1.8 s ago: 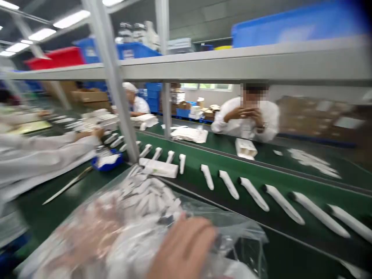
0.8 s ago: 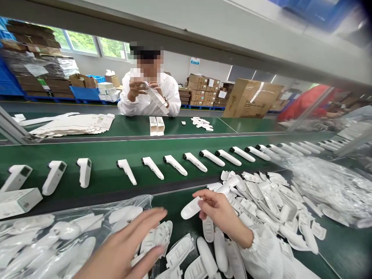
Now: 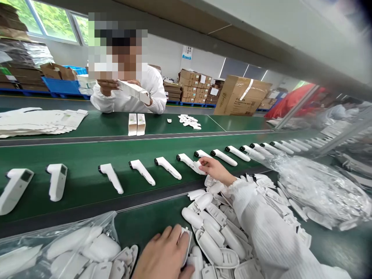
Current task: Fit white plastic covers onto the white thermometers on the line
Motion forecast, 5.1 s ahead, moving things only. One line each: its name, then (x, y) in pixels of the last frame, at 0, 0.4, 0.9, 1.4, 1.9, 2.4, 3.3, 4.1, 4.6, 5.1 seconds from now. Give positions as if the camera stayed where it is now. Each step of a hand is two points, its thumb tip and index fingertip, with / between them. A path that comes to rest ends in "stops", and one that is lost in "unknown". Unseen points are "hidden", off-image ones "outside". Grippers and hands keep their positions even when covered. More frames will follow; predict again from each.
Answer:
white plastic cover: (185, 242) (170, 216) (188, 169) (190, 164) (194, 162) (194, 162) hidden hidden hidden hidden
white plastic cover: hidden hidden hidden (174, 239) (181, 176) (189, 164) (206, 166) hidden hidden hidden
white plastic cover: hidden hidden hidden hidden hidden (159, 256) (182, 167) (179, 173) stops
white plastic cover: hidden hidden hidden hidden hidden hidden hidden (136, 209) (160, 198) (184, 169)
white plastic cover: hidden hidden hidden hidden hidden hidden hidden (143, 225) (143, 214) (165, 250)
white plastic cover: hidden hidden hidden hidden hidden hidden hidden (145, 255) (145, 255) (144, 242)
left hand: (182, 261)/(185, 247) (167, 225)/(173, 229) (185, 234)/(183, 208) (168, 244)/(177, 242) (173, 222)/(172, 222) (166, 249)/(173, 239) unknown
right hand: (199, 169)/(198, 167) (200, 165)/(196, 159) (188, 173)/(188, 170) (195, 169)/(192, 160) (180, 178)/(178, 174) (190, 169)/(189, 160) (190, 172)/(185, 164) (146, 235)/(138, 219) (170, 200)/(161, 190) (189, 172)/(187, 168)

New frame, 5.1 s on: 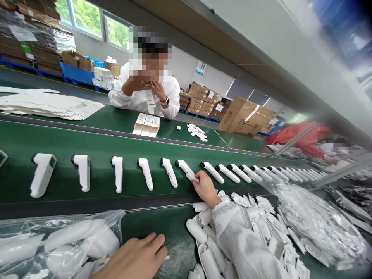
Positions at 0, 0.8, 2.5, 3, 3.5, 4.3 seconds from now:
white plastic cover: (192, 177) (203, 175) hidden hidden hidden hidden
white plastic cover: (166, 257) (183, 188) hidden hidden hidden hidden
white plastic cover: (153, 244) (153, 225) (149, 216) (185, 178) (189, 171) (204, 175)
left hand: (152, 265)/(163, 264) (169, 191)/(168, 190) (153, 202)/(150, 200) unknown
right hand: (195, 180)/(194, 176) (182, 185)/(180, 183) (167, 195)/(167, 180) (188, 181)/(185, 173) (191, 174)/(190, 167) (189, 179)/(186, 171)

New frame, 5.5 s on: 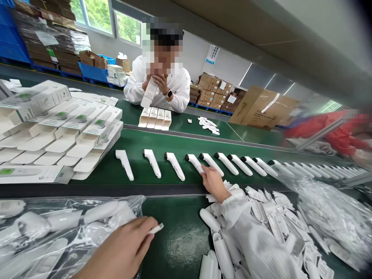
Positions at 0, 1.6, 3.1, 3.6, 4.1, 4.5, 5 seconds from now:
white plastic cover: (156, 229) (145, 239) (197, 175) (199, 163) (244, 178) stops
pile of white plastic covers: (262, 232) (262, 232) (262, 232) (262, 232) (258, 245) (259, 238) (254, 242)
left hand: (154, 229)/(157, 229) (141, 239)/(144, 229) (175, 226)/(175, 199) unknown
right hand: (203, 172)/(201, 165) (141, 248)/(132, 228) (191, 182)/(189, 179) (197, 167)/(198, 158) outside (235, 273)/(254, 246) (256, 272)/(273, 257)

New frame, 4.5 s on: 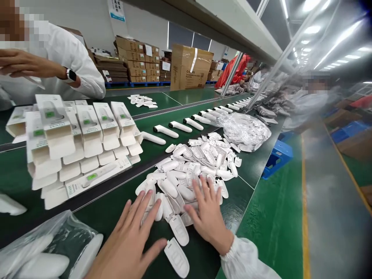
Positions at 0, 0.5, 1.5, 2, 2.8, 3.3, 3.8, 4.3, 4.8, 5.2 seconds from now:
clear plastic bag of covers: (46, 252) (46, 252) hidden outside stops
pile of white plastic covers: (189, 174) (187, 178) (177, 182) stops
handful of white plastic covers: hidden hidden outside (121, 263) (147, 229) (147, 212) (147, 212) (147, 212) hidden hidden
white plastic cover: hidden hidden hidden hidden (107, 257) (101, 183) (118, 153) (129, 145) stops
white plastic cover: hidden hidden hidden hidden hidden hidden hidden (167, 153) (158, 152) (141, 149)
white plastic cover: hidden hidden hidden hidden hidden (116, 237) (93, 232) (96, 204) (121, 182) (117, 174)
white plastic cover: hidden hidden hidden hidden hidden hidden hidden (90, 220) (116, 192) (114, 186)
left hand: (165, 237)/(165, 201) (168, 257)/(178, 226) outside outside/(98, 236) (137, 264)/(129, 227) (119, 255)/(127, 242) (95, 225)/(102, 232) (94, 198)/(102, 187) (120, 175)/(122, 169) (117, 170)/(117, 168)
right hand: (188, 205)/(194, 181) (200, 194)/(210, 178) unknown

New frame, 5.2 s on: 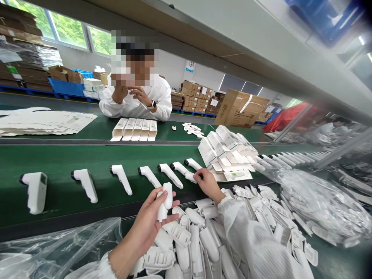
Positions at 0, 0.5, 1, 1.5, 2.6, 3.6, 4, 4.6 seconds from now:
white plastic cover: (191, 177) (193, 169) (201, 166) (201, 166) hidden hidden hidden hidden
white plastic cover: (167, 195) (174, 190) (195, 177) (198, 173) hidden hidden hidden hidden
white plastic cover: (162, 208) (166, 200) (175, 191) (182, 190) (175, 183) (196, 171) (202, 170) hidden
white plastic cover: hidden hidden hidden hidden hidden (164, 200) (187, 179) (207, 174)
white plastic cover: hidden hidden hidden hidden hidden hidden (169, 222) (164, 215)
left hand: (169, 192)/(168, 188) (178, 188)/(176, 188) (181, 193)/(180, 181) (185, 191)/(182, 198) (172, 183)/(171, 189) (168, 193)/(165, 193) (168, 219)/(177, 201) (161, 221)/(169, 216)
right hand: (195, 175)/(196, 175) (198, 174)/(195, 167) (195, 176)/(192, 170) (196, 175)/(194, 165) (178, 184)/(181, 182) (192, 174)/(192, 165) (187, 181)/(183, 176) (179, 204)/(176, 199)

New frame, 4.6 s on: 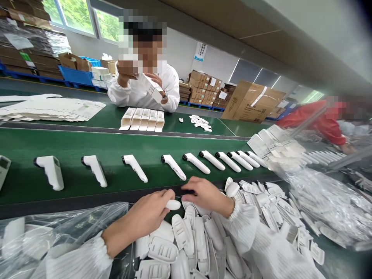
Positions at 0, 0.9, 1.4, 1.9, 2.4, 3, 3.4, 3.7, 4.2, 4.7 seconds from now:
white plastic cover: (173, 205) (181, 190) (202, 171) (223, 172) stops
white plastic cover: hidden (168, 189) (176, 185) (183, 186) (186, 168) (191, 171) stops
white plastic cover: hidden hidden hidden hidden (177, 230) (166, 182) (175, 171) (178, 169) (186, 171) (186, 171)
white plastic cover: hidden hidden hidden hidden hidden hidden (161, 225) (156, 223) (158, 194) (178, 169)
left hand: (168, 209)/(175, 205) (186, 192)/(183, 189) (179, 191)/(181, 177) (183, 186)/(183, 185) (177, 244)/(183, 234) (162, 192)/(162, 177) (159, 228)/(170, 217) (157, 225)/(163, 227) (159, 186)/(158, 193) (171, 232)/(174, 224)
right hand: (184, 195)/(181, 190) (192, 190)/(186, 186) (207, 175)/(202, 167) (191, 179)/(190, 168) (190, 173)/(186, 164) (170, 180)/(168, 177) (180, 173)/(176, 165) (184, 171)/(180, 164) (160, 191)/(155, 187) (181, 171)/(178, 165)

